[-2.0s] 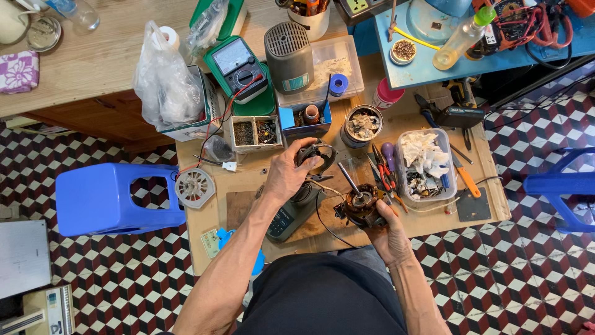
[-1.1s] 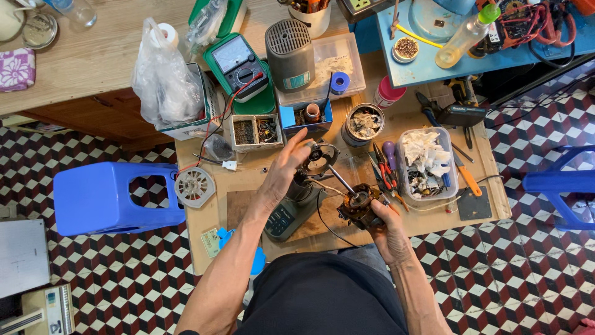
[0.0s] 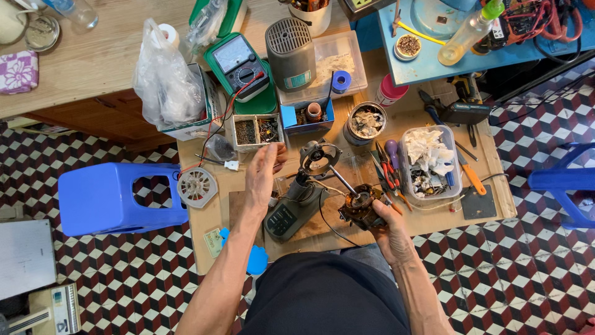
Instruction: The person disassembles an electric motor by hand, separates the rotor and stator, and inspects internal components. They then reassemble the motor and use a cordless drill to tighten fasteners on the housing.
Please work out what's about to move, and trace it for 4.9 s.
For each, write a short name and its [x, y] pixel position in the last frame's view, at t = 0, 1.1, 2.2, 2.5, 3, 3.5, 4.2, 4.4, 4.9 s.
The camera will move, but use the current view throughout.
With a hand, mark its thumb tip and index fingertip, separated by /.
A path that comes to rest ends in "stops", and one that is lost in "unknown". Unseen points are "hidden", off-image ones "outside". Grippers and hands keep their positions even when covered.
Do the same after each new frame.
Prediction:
motor body with copper windings and shaft: [363, 207] [365, 206] [368, 204] [371, 203] [383, 203] [386, 201] [391, 197] [387, 199] [383, 199]
metal motor end cover: [319, 159] [326, 164] [330, 165] [330, 165] [335, 164] [338, 163] [340, 163] stops
left hand: [270, 147]/[282, 146] [318, 146]/[326, 146] [334, 157]/[327, 152] [328, 154]/[330, 149] [332, 163]/[331, 148] [336, 166]/[335, 149] [339, 166]/[336, 147] [344, 171]/[341, 151] [341, 179]/[339, 153]
right hand: [377, 207]/[367, 201] [376, 203]/[369, 198] [377, 202]/[370, 198] [380, 196]/[371, 195] [381, 199]/[380, 193] [384, 199]/[385, 196] [379, 200]/[401, 182] [382, 198]/[394, 189] [381, 199]/[389, 188]

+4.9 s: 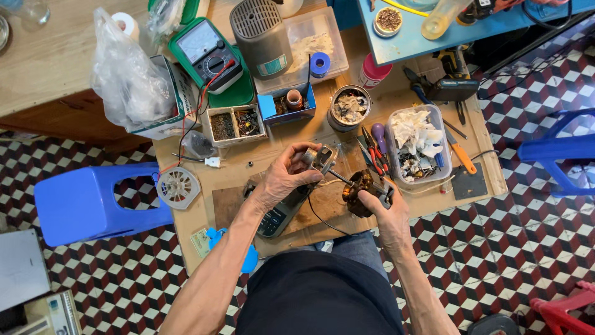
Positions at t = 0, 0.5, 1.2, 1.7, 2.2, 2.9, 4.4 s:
motor body with copper windings and shaft: [366, 194] [356, 184] [348, 179] [340, 170] [341, 166] [337, 164] [323, 176]
metal motor end cover: [322, 160] [311, 154] [315, 157] [315, 160] [317, 154] [316, 155] [305, 170]
left hand: [319, 177]/[316, 147] [310, 169]/[310, 140] [317, 176]/[318, 144] [321, 180]/[321, 145] [319, 175]/[321, 142] [319, 180]/[321, 142] [298, 149]/[320, 157]
right hand: [363, 194]/[373, 180] [351, 185]/[364, 172] [339, 184]/[362, 164] [329, 178]/[352, 156] [328, 172]/[351, 151] [329, 168]/[345, 153] [320, 175]/[329, 155]

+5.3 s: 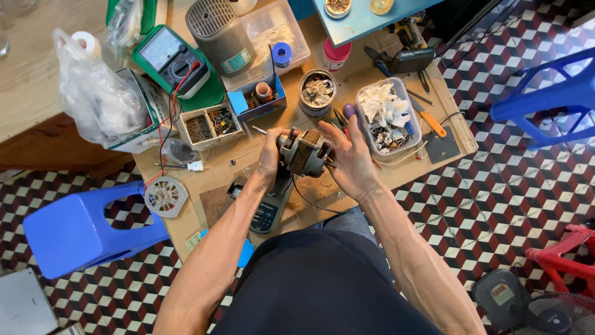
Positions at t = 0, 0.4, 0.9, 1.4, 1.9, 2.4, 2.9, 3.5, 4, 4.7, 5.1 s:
motor body with copper windings and shaft: [310, 154] [310, 154] [305, 154] [299, 153] [299, 155] [304, 153] [302, 153] [298, 155] [296, 150] [296, 157] [278, 166]
metal motor end cover: [290, 148] [286, 147] [281, 147] [277, 146] [280, 145] [285, 144] [281, 147] [273, 143] [270, 143] [277, 154] [268, 158]
dark gray fan stand with control panel: [270, 207] [270, 207] [270, 207] [270, 207] [270, 207] [270, 207] [270, 207] [270, 207] [275, 193] [299, 177] [308, 177]
left hand: [278, 127]/[298, 134] [280, 125]/[304, 134] [275, 125]/[297, 133] [272, 124]/[294, 132] [274, 124]/[289, 138] [272, 120]/[293, 133] [277, 140]/[289, 135] [268, 143]/[275, 136] [288, 193]/[256, 163] [288, 181]/[284, 165] [274, 188]/[272, 158]
right hand: [355, 118]/[316, 124] [368, 123]/[320, 125] [360, 123]/[318, 127] [355, 122]/[314, 125] [301, 139]/[313, 130] [287, 149]/[311, 133] [286, 151]/[301, 134] [282, 159]/[304, 132] [283, 160]/[297, 125] [286, 192]/[287, 127] [266, 198]/[270, 136]

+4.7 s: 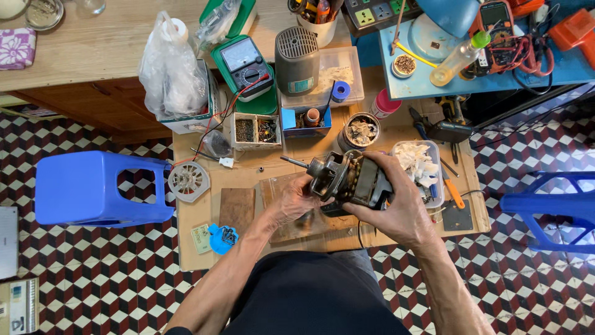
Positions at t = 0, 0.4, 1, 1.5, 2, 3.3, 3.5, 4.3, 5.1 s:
motor body with copper windings and shaft: [366, 182] [347, 185] [335, 177] [328, 172] [323, 171] [349, 164] [348, 165] [356, 162] [351, 160]
metal motor end cover: [330, 175] [320, 175] [309, 165] [305, 161] [302, 163] [327, 156] stops
dark gray fan stand with control panel: [324, 203] [331, 206] [330, 206] [328, 203] [327, 204] [341, 202] [340, 204] [344, 200] [339, 198]
left hand: [333, 202]/[333, 187] [319, 203]/[322, 177] [300, 138]/[323, 145] [294, 138]/[316, 142] [293, 138]/[314, 144] [318, 128]/[337, 139] [321, 130]/[338, 144] stops
right hand: [348, 209]/[366, 155] [328, 209]/[348, 158] [318, 200]/[345, 151] [312, 197]/[335, 144] [306, 195]/[329, 142] [331, 185]/[356, 140] stops

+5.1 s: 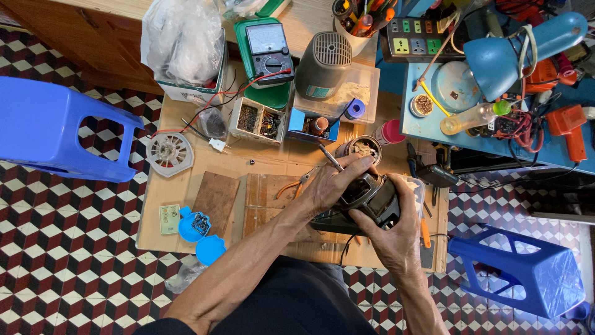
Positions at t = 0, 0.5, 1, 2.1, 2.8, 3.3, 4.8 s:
motor body with copper windings and shaft: [378, 199] [382, 199] [387, 194] [401, 188] [389, 181] [338, 165] [319, 179]
metal motor end cover: [357, 186] [361, 186] [368, 178] [386, 174] [374, 163] [321, 150] [308, 178]
dark gray fan stand with control panel: [338, 221] [341, 221] [343, 220] [357, 227] [368, 223] [354, 200] [355, 214]
left hand: [366, 161]/[372, 176] [372, 161]/[377, 176] [378, 149]/[382, 171] [379, 219]/[377, 160] [375, 208]/[366, 157] [337, 187]/[314, 143] [324, 189]/[298, 172]
right hand: [352, 216]/[387, 178] [356, 214]/[394, 179] [361, 206]/[398, 171] [382, 196]/[413, 170] [428, 210]/[426, 185] [356, 214]/[376, 187] [357, 228]/[374, 211]

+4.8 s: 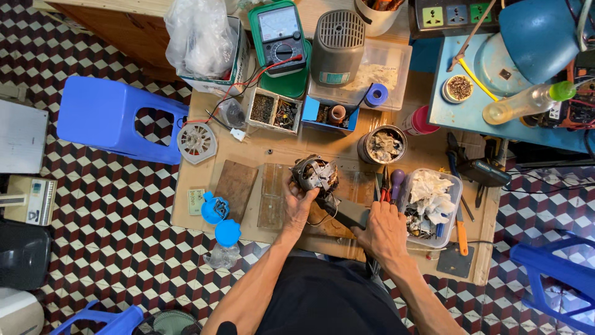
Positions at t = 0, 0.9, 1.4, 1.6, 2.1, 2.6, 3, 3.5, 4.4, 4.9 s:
motor body with copper windings and shaft: [315, 175] [288, 168] [289, 167] [299, 167] [325, 165] [352, 194] [355, 227] [328, 246] [326, 237] [337, 249]
metal motor end cover: [303, 173] [278, 167] [278, 167] [285, 167] [307, 164] [327, 182] [332, 209] [309, 224] [301, 199] [293, 199]
dark gray fan stand with control panel: [352, 215] [358, 198] [343, 198] [346, 204] [369, 227] [319, 225] [311, 247] [294, 259] [287, 236] [283, 235]
left hand: [317, 186]/[296, 167] [289, 182]/[282, 174] [293, 182]/[277, 172] [301, 179]/[278, 167] [335, 187]/[300, 165] [347, 226]/[312, 179] [322, 266]/[312, 207] [305, 203]/[328, 207] [289, 174]/[312, 180] [282, 174]/[308, 180]
right hand: [353, 230]/[374, 213] [348, 205]/[355, 187] [339, 210]/[357, 186] [341, 214]/[361, 193] [311, 186]/[339, 135] [321, 218]/[365, 164] [324, 242]/[374, 205] [297, 255]/[351, 221] [322, 232]/[350, 213] [345, 223]/[344, 207]

